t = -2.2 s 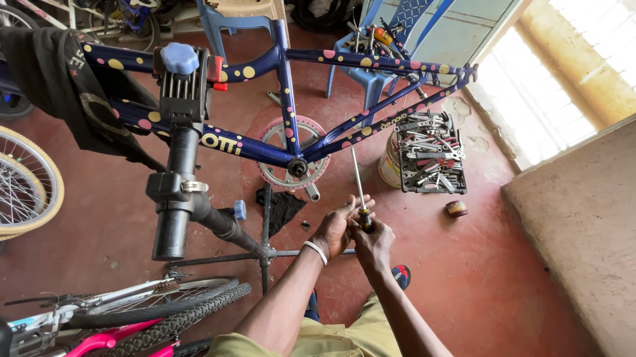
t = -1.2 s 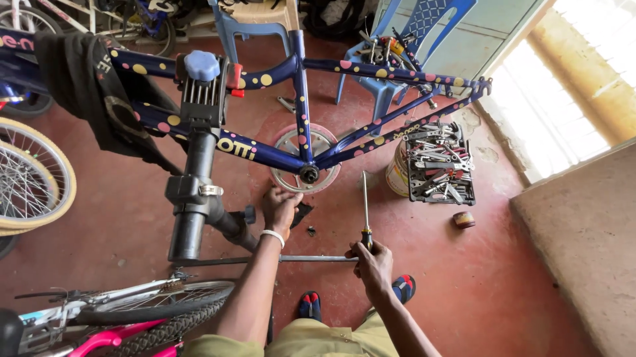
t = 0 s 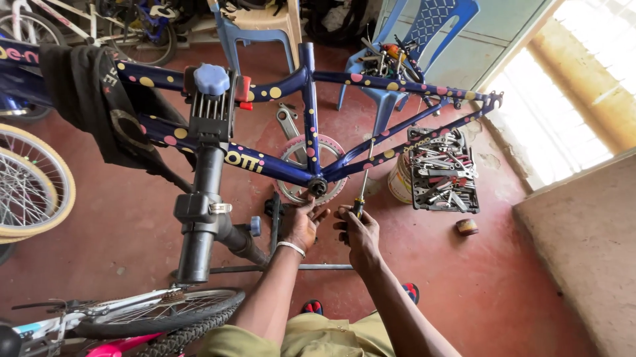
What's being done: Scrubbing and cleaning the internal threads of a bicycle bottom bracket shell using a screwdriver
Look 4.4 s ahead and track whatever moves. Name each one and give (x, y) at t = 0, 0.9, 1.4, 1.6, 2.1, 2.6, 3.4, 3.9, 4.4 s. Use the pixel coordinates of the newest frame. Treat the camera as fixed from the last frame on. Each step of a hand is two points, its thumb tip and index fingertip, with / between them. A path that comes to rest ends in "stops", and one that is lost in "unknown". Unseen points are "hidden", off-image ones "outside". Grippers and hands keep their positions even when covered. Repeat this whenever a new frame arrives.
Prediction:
screwdriver with black and yellow handle: (363, 188) (356, 181) (357, 184) (356, 183) (353, 175) (349, 173) (372, 204) (368, 239) (364, 243)
left hand: (316, 195)/(312, 194) (324, 197)/(321, 189) (326, 196)/(323, 188) (326, 196)/(323, 188) (328, 195)/(324, 187) (324, 194)/(322, 188) (326, 197)/(323, 198) (326, 199)/(333, 194) (324, 198)/(326, 196)
right hand: (340, 210)/(340, 209) (330, 196)/(334, 194) (332, 195)/(335, 193) (330, 195)/(334, 193) (330, 193)/(335, 194) (330, 194)/(335, 193) (357, 209)/(352, 225) (374, 264)/(376, 250) (373, 266)/(371, 253)

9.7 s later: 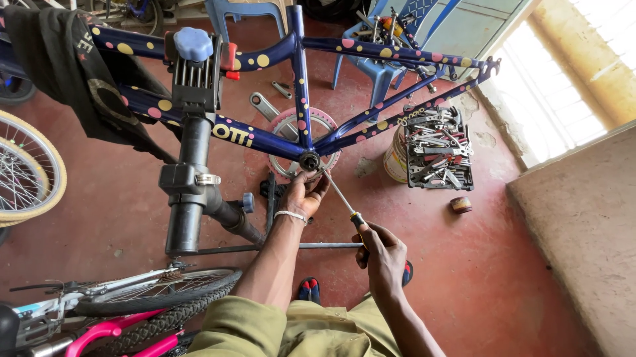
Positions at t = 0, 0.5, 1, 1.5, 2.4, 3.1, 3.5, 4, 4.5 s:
screwdriver with black and yellow handle: (352, 210) (349, 208) (346, 199) (345, 191) (338, 194) (333, 192) (343, 198) (340, 195) (342, 200)
right hand: (364, 225)/(355, 225) (363, 222)/(352, 226) (354, 217)/(365, 201) (348, 199)/(357, 194) (332, 196)/(344, 195) (335, 217)/(342, 190) (339, 202)/(358, 202) (345, 215)/(352, 207) (349, 205)/(367, 211)

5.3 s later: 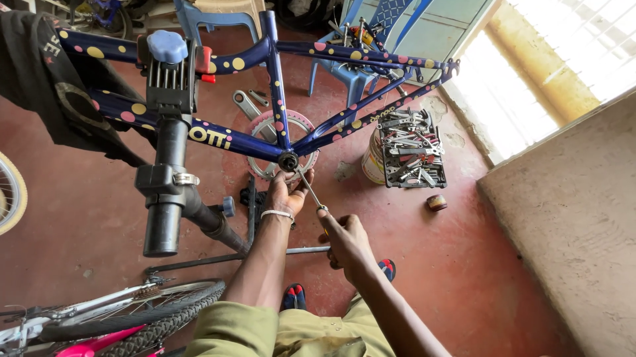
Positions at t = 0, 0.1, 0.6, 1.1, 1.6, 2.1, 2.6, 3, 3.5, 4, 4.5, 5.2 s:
screwdriver with black and yellow handle: (319, 203) (322, 203) (309, 202) (311, 202) (324, 193) (333, 181) (316, 201) (320, 202) (321, 204) (320, 199) (327, 189) (325, 185)
left hand: (295, 171)/(295, 169) (295, 171)/(294, 170) (293, 172)/(291, 170) (295, 172)/(292, 172) (290, 171)/(279, 175) (291, 175)/(290, 173) (293, 172)/(294, 167) (293, 172)/(295, 167) (293, 172)/(296, 167) (294, 172)/(296, 167) (297, 172)/(299, 172) (322, 162)/(326, 159)
right hand: (318, 210)/(330, 226) (316, 223)/(341, 222) (320, 203)/(308, 221) (308, 211)/(309, 226) (330, 190)/(324, 199) (336, 198)/(341, 191) (314, 217)/(318, 205) (317, 219)/(320, 206) (324, 215)/(320, 209) (327, 224)/(331, 214) (338, 184)/(329, 195) (334, 180)/(331, 194)

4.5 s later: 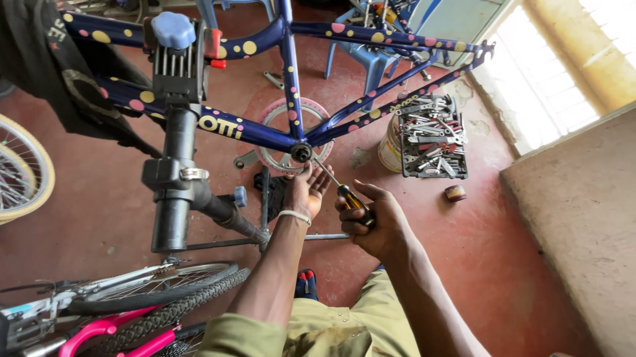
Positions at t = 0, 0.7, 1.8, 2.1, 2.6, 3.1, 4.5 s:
screwdriver with black and yellow handle: (341, 187) (340, 182) (339, 191) (334, 189) (318, 194) (343, 192) (328, 198)
left hand: (310, 164)/(313, 164) (337, 156)/(341, 152) (302, 158)/(309, 161) (306, 157)/(313, 160) (298, 160)/(308, 165) (276, 156)/(273, 167) (301, 163)/(300, 159)
right hand: (353, 182)/(343, 194) (349, 177)/(345, 192) (355, 196)/(347, 208) (336, 211)/(346, 210) (329, 200)/(315, 208) (346, 198)/(344, 209) (333, 212)/(331, 220)

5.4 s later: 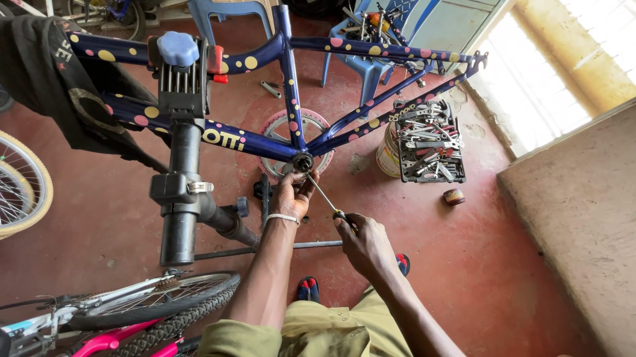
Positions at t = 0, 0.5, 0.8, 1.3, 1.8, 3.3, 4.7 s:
screwdriver with black and yellow handle: (333, 208) (323, 192) (322, 199) (329, 201) (322, 199) (322, 198) (332, 202)
left hand: (303, 173)/(303, 169) (305, 174)/(305, 171) (305, 174)/(305, 172) (304, 175)/(304, 173) (307, 174)/(307, 172) (305, 174)/(303, 172) (288, 171)/(258, 169)
right hand: (340, 222)/(339, 224) (327, 216)/(334, 217) (321, 201)/(324, 220) (341, 227)/(332, 208) (327, 223)/(321, 215) (327, 190)/(328, 207) (321, 207)/(343, 213)

